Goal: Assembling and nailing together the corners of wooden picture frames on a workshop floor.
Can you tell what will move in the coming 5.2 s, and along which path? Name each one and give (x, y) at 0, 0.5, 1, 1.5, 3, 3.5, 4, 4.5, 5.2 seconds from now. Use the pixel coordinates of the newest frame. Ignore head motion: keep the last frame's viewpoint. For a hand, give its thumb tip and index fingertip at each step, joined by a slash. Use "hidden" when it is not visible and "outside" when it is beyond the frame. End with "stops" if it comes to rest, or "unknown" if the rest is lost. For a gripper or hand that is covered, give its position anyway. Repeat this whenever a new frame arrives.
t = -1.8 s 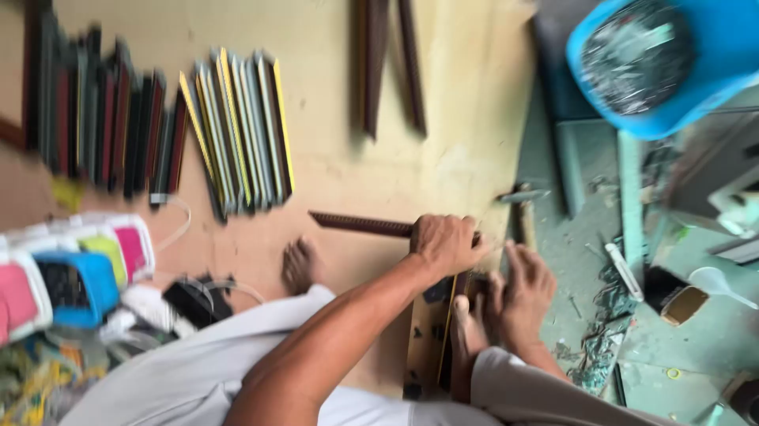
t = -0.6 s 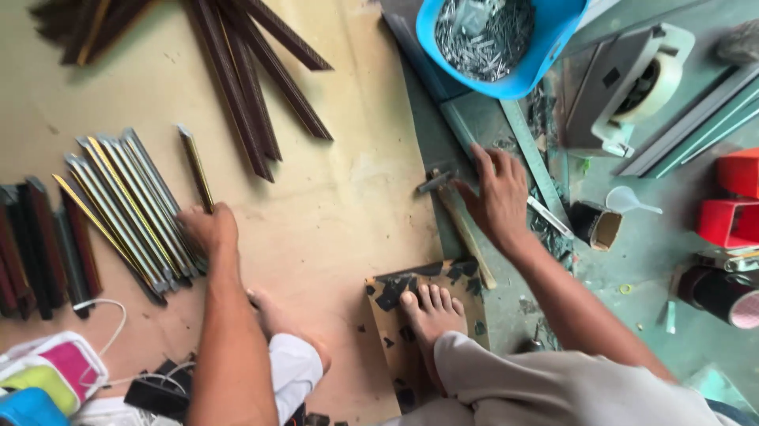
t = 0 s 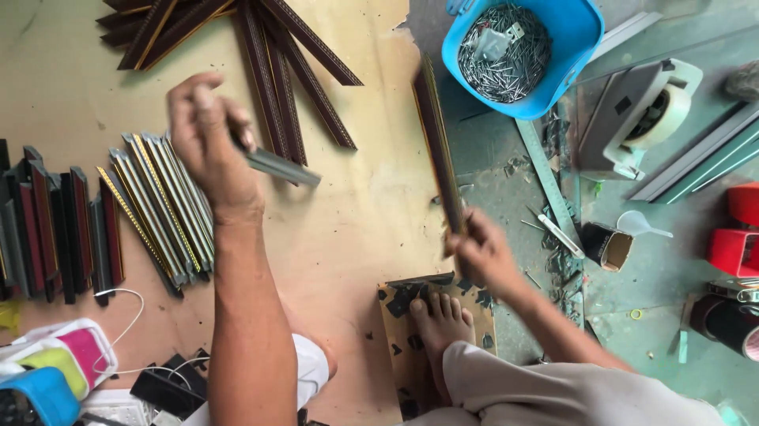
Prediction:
short brown gold-trimmed frame strip: (270, 163) (381, 157) (356, 229) (323, 233) (350, 256) stops
long brown gold-trimmed frame strip: (441, 160) (448, 228) (422, 260) (433, 284) (426, 291) (424, 285) stops
left hand: (203, 88)/(219, 83) (377, 167)/(385, 138) (379, 174)/(382, 156) (419, 230)/(424, 217) (441, 273)/(399, 262) (438, 252)/(402, 261) (437, 249)/(404, 261) stops
right hand: (451, 240)/(449, 225) (441, 232)/(429, 221) (447, 203)/(440, 198) (421, 268)/(426, 253) (431, 243)/(430, 247) (425, 305)/(450, 296) (428, 312)/(453, 301) (447, 232)/(456, 225) (431, 220)/(428, 219)

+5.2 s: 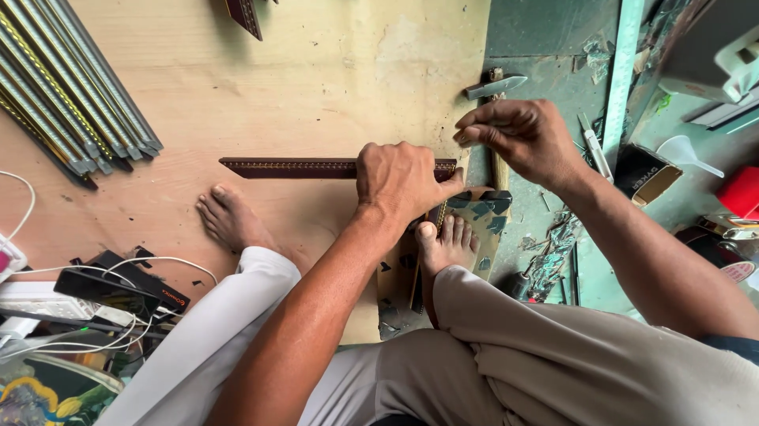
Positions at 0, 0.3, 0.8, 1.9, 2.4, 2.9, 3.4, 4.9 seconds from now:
wooden-handled hammer: (499, 136) (499, 136) (499, 136) (499, 136) (530, 115) (525, 120) (581, 63) (502, 153)
short brown gold-trimmed frame strip: (338, 168) (335, 166) (334, 166) (338, 163) (335, 169) (328, 190) (332, 190) hidden
long brown gold-trimmed frame strip: (434, 219) (434, 215) (436, 217) (436, 214) (432, 219) (421, 234) (426, 234) hidden
left hand: (463, 175)/(417, 178) (475, 189)/(414, 182) (479, 191)/(413, 183) (461, 166)/(418, 176) (459, 172)/(417, 182) (462, 189)/(419, 192) (470, 181)/(427, 179) (166, 20)/outside
right hand: (470, 132)/(463, 128) (451, 139)/(450, 138) (446, 144)/(449, 144) (495, 176)/(524, 153) (592, 126)/(582, 113) (594, 141)/(573, 112) (606, 152)/(590, 139) (497, 249)/(529, 218)

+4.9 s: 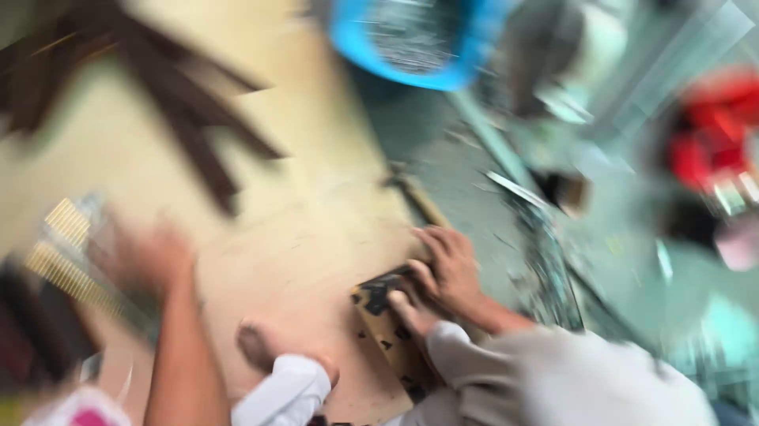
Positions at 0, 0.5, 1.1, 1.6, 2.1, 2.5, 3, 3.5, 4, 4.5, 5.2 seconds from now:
bundle of grey-backed frame strips: hidden (593, 408) hidden hidden (510, 171) (437, 134) stops
short brown gold-trimmed frame strip: hidden hidden hidden hidden hidden hidden (157, 116) (280, 202) (290, 238) (293, 240) (298, 244)
long brown gold-trimmed frame strip: hidden hidden hidden hidden hidden (480, 74) (393, 188) (381, 276) (386, 276) (377, 257) (377, 259)
right hand: (413, 261)/(417, 229) (590, 399)/(614, 416) (514, 384)/(547, 393) (397, 304)/(385, 282) (397, 286)/(397, 268) (398, 286)/(396, 271) (376, 204)/(363, 202) (365, 232)/(360, 227) (375, 264)/(378, 243) (367, 204)/(363, 206) (364, 208)/(368, 212)

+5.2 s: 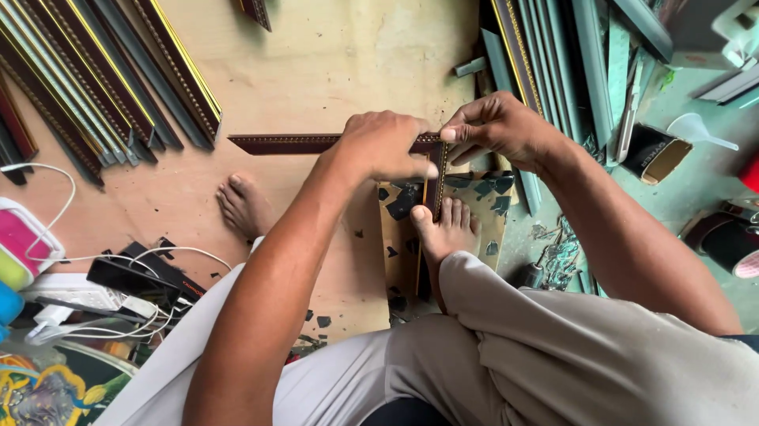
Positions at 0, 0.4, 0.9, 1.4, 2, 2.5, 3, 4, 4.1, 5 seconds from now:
wooden-handled hammer: (478, 78) (478, 78) (478, 78) (478, 78) (478, 78) (478, 78) (478, 78) (478, 78) (478, 78) (517, 62)
short brown gold-trimmed frame strip: (332, 144) (329, 152) (328, 158) (329, 158) (329, 157) (329, 151) (327, 145) (326, 153) (327, 154) (320, 164)
long brown gold-trimmed frame strip: (433, 201) (428, 203) (428, 204) (429, 208) (430, 209) (430, 206) (429, 206) (429, 210) (428, 209) (429, 219)
left hand: (431, 173)/(420, 143) (446, 160)/(398, 162) (443, 151)/(402, 159) (444, 154)/(400, 168) (446, 156)/(401, 166) (447, 158)/(404, 162) (453, 160)/(407, 161) (447, 154)/(405, 165) stops
right hand: (445, 132)/(441, 138) (438, 136)/(436, 142) (455, 111)/(444, 112) (504, 58)/(481, 52) (530, 27)/(490, 17) (428, 122)/(433, 126) (426, 126)/(432, 126) (453, 136)/(453, 132) (468, 127)/(480, 117) (582, 80)/(573, 75)

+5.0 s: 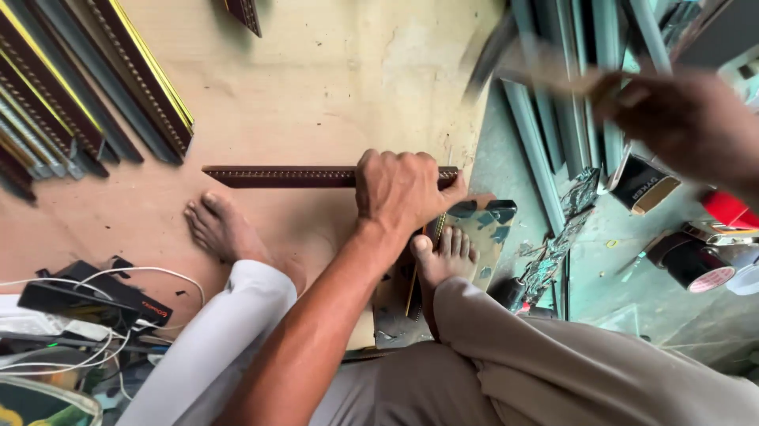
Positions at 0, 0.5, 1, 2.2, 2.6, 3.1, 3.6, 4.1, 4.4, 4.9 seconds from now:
wooden-handled hammer: (557, 80) hidden hidden (537, 174) (558, 178) (518, 143) stops
short brown gold-trimmed frame strip: (332, 178) (325, 183) (332, 200) (374, 165) (239, 31) outside stops
long brown gold-trimmed frame strip: (433, 233) (429, 243) (428, 257) (440, 256) outside outside stops
short brown gold-trimmed frame strip: hidden hidden hidden hidden outside outside (115, 51) (498, 196) (381, 151) (358, 188)
long brown gold-trimmed frame strip: (534, 154) (534, 154) (534, 154) (534, 154) (534, 154) (603, 234) outside (471, 286) (431, 230) (450, 241)
left hand: (466, 170)/(421, 183) (476, 180)/(419, 188) (474, 179)/(436, 168) (500, 176)/(476, 170) outside (146, 36)/(84, 18) unknown

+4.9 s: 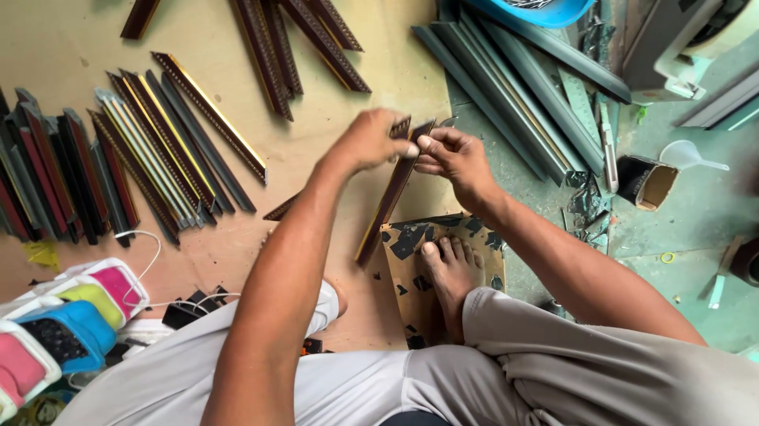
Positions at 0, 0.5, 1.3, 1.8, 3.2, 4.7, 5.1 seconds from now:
short brown gold-trimmed frame strip: (332, 172) (377, 139) (334, 192) (337, 187) (341, 188) stops
long brown gold-trimmed frame strip: (394, 193) (411, 203) (432, 243) (439, 240) (446, 244) (449, 242) (452, 244)
left hand: (412, 157)/(410, 136) (378, 55)/(389, 58) (415, 195)/(419, 181) (421, 191)/(419, 178) (435, 196)/(399, 195) stops
right hand: (425, 139)/(425, 133) (440, 136)/(436, 137) (423, 205)/(429, 193) (431, 175)/(428, 178) stops

